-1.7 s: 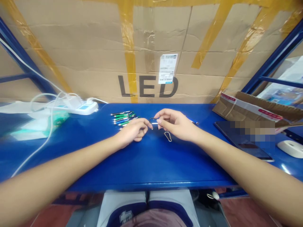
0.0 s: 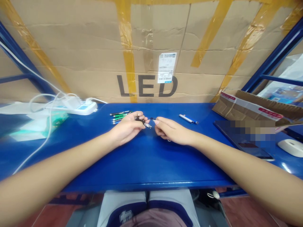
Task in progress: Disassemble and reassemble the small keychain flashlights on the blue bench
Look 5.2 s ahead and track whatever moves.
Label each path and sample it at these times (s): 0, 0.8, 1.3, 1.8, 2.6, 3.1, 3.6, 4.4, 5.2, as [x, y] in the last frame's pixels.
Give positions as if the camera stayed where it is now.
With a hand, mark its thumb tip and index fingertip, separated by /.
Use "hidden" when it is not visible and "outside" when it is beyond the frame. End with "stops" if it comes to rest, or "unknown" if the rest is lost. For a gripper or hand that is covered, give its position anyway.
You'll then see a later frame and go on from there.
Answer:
black keychain flashlight: [143, 122] [150, 126] [147, 122] [146, 123] [147, 123] hidden hidden [139, 129] hidden
silver keychain flashlight: [186, 118] [186, 118] [186, 118] [186, 118] [186, 118] [186, 118] [186, 118] [184, 118] [157, 133]
black carabiner: [152, 120] [160, 115] [156, 125] [155, 126] [155, 126] [156, 121] [155, 120] [143, 127] hidden
left hand: [147, 128]/[141, 117] [159, 128]/[158, 129] [157, 121]/[153, 130] [156, 123]/[151, 132] [157, 124]/[152, 132] [153, 122]/[153, 131] [153, 122]/[150, 130] [141, 130]/[138, 129] [154, 129]/[156, 128]
right hand: [154, 120]/[160, 131] [160, 119]/[165, 126] [156, 129]/[161, 131] [153, 131]/[159, 131] [153, 128]/[158, 129] [159, 123]/[162, 125] [159, 123]/[162, 124] [187, 122]/[187, 119] [155, 134]/[154, 129]

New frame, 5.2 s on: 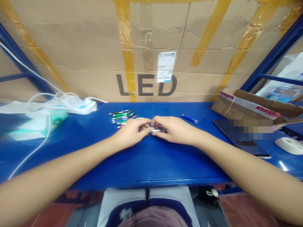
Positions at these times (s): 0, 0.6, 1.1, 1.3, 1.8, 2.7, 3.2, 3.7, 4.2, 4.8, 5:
silver keychain flashlight: [157, 131] [149, 136] [144, 126] [146, 124] [140, 119] [143, 121] [143, 121] hidden hidden [150, 123] [149, 123]
silver carabiner: hidden hidden [156, 126] [155, 122] [154, 123] [152, 129] [152, 127] [151, 121] [155, 119] stops
left hand: [154, 128]/[155, 127] [149, 125]/[151, 132] [157, 130]/[147, 122] [156, 125]/[151, 123] [149, 117]/[148, 127] [153, 125]/[143, 131] [152, 124]/[146, 132] [152, 120]/[150, 129] [154, 123]/[152, 132] [156, 123]/[152, 129] [153, 121]/[150, 128]
right hand: [154, 133]/[154, 128] [163, 131]/[164, 132] [158, 128]/[158, 127] [158, 124]/[159, 124] [156, 124]/[157, 125] [153, 133]/[158, 136] [153, 131]/[158, 133] [155, 126]/[158, 127] [156, 123]/[160, 124] stops

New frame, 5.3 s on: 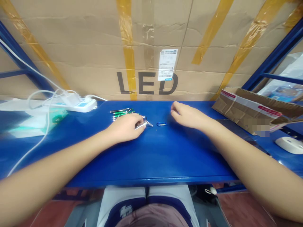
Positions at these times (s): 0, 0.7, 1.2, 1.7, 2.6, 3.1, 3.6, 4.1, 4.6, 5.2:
blue keychain flashlight: [185, 115] [176, 112] [153, 123] [140, 121] [142, 123] [144, 123] [144, 132] [143, 129] [143, 126] [145, 129]
blue carabiner: [161, 124] [161, 124] [161, 124] [155, 127] [153, 125] [154, 122] [155, 119] [150, 123] [151, 123] [152, 120]
left hand: [146, 125]/[141, 128] [144, 124]/[145, 122] [152, 121]/[155, 122] [146, 107]/[140, 121] [153, 121]/[148, 131] [156, 122]/[148, 134] [153, 119]/[152, 131] [150, 112]/[152, 130] [150, 110]/[141, 131] [151, 112]/[142, 133]
right hand: [173, 112]/[173, 113] [175, 115]/[176, 113] [158, 129]/[159, 122] [159, 127]/[160, 128] [152, 129]/[156, 132] [154, 130]/[158, 131] [155, 122]/[159, 124] [152, 125]/[156, 126] stops

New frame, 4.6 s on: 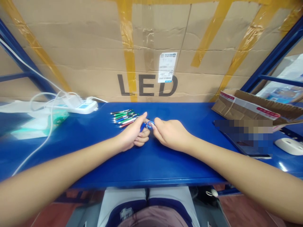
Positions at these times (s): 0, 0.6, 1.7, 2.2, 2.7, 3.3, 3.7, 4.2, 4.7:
blue keychain flashlight: [143, 127] [146, 131] [145, 122] [145, 123] [147, 122] [146, 124] [145, 124] [144, 134] [144, 134]
blue carabiner: [151, 125] [152, 122] [156, 121] [156, 124] [157, 123] [157, 122] [157, 123] [154, 133] [150, 136]
bunch of colored keychain flashlights: [125, 117] [125, 117] [125, 117] [125, 117] [125, 117] [125, 117] [125, 117] [129, 119] [132, 120]
left hand: [150, 112]/[141, 132] [151, 113]/[142, 134] [152, 119]/[147, 127] [154, 120]/[152, 128] [154, 121]/[155, 124] [155, 120]/[154, 124] [153, 123]/[153, 123] [143, 124]/[142, 124] [140, 111]/[133, 109]
right hand: [153, 127]/[156, 128] [153, 126]/[157, 126] [159, 119]/[165, 126] [157, 123]/[162, 129] [154, 123]/[162, 128] [155, 123]/[162, 126] [154, 123]/[161, 128] [154, 132]/[160, 133] [148, 138]/[143, 124]

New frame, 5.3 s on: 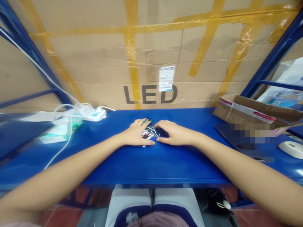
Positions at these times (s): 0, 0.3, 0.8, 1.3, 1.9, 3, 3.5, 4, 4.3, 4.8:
blue keychain flashlight: [150, 138] hidden hidden hidden [162, 132] hidden [151, 132] [149, 133] [149, 132] [153, 135]
blue carabiner: hidden hidden hidden hidden [163, 122] [156, 128] [156, 131] [155, 128] [156, 128] [158, 127]
bunch of colored keychain flashlights: [148, 131] [158, 130] [178, 119] [179, 119] hidden [170, 116] stops
left hand: [154, 145]/[151, 121] [163, 143]/[162, 121] [180, 130]/[182, 113] [181, 124]/[182, 112] [164, 125]/[166, 127] [155, 125]/[151, 134] [154, 126]/[150, 134] [152, 126]/[150, 136] [153, 126]/[149, 134] [159, 125]/[158, 134]
right hand: [158, 138]/[154, 129] [167, 115]/[166, 113] [183, 120]/[181, 120] [189, 126]/[187, 125] [164, 119]/[165, 120] [155, 132]/[160, 136] [156, 135]/[163, 139] [157, 132]/[162, 136] [158, 133]/[162, 135] [159, 130]/[163, 130]

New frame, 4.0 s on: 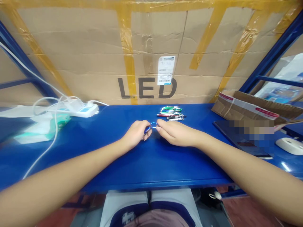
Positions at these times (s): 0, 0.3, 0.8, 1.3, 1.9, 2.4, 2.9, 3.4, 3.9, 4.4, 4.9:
blue keychain flashlight: [147, 131] [147, 130] [152, 133] [149, 127] [146, 122] [140, 119] [151, 125] [152, 128] [154, 131] [153, 128] [144, 123]
blue carabiner: [154, 125] [154, 125] [157, 124] [162, 117] [170, 131] [164, 130] stops
left hand: [150, 123]/[148, 135] [151, 123]/[147, 132] [159, 122]/[157, 132] [153, 117]/[154, 125] [153, 122]/[154, 119] [146, 120]/[146, 117] [159, 127]/[158, 126] [160, 127]/[156, 137] [160, 125]/[161, 132] [156, 121]/[158, 129] [144, 118]/[135, 122]
right hand: [156, 130]/[161, 133] [157, 131]/[161, 133] [158, 127]/[162, 127] [164, 119]/[163, 123] [168, 127]/[175, 131] [165, 126]/[167, 127] [159, 118]/[164, 126] [158, 120]/[162, 129] [160, 122]/[165, 129] [160, 117]/[164, 125] [164, 110]/[168, 119]

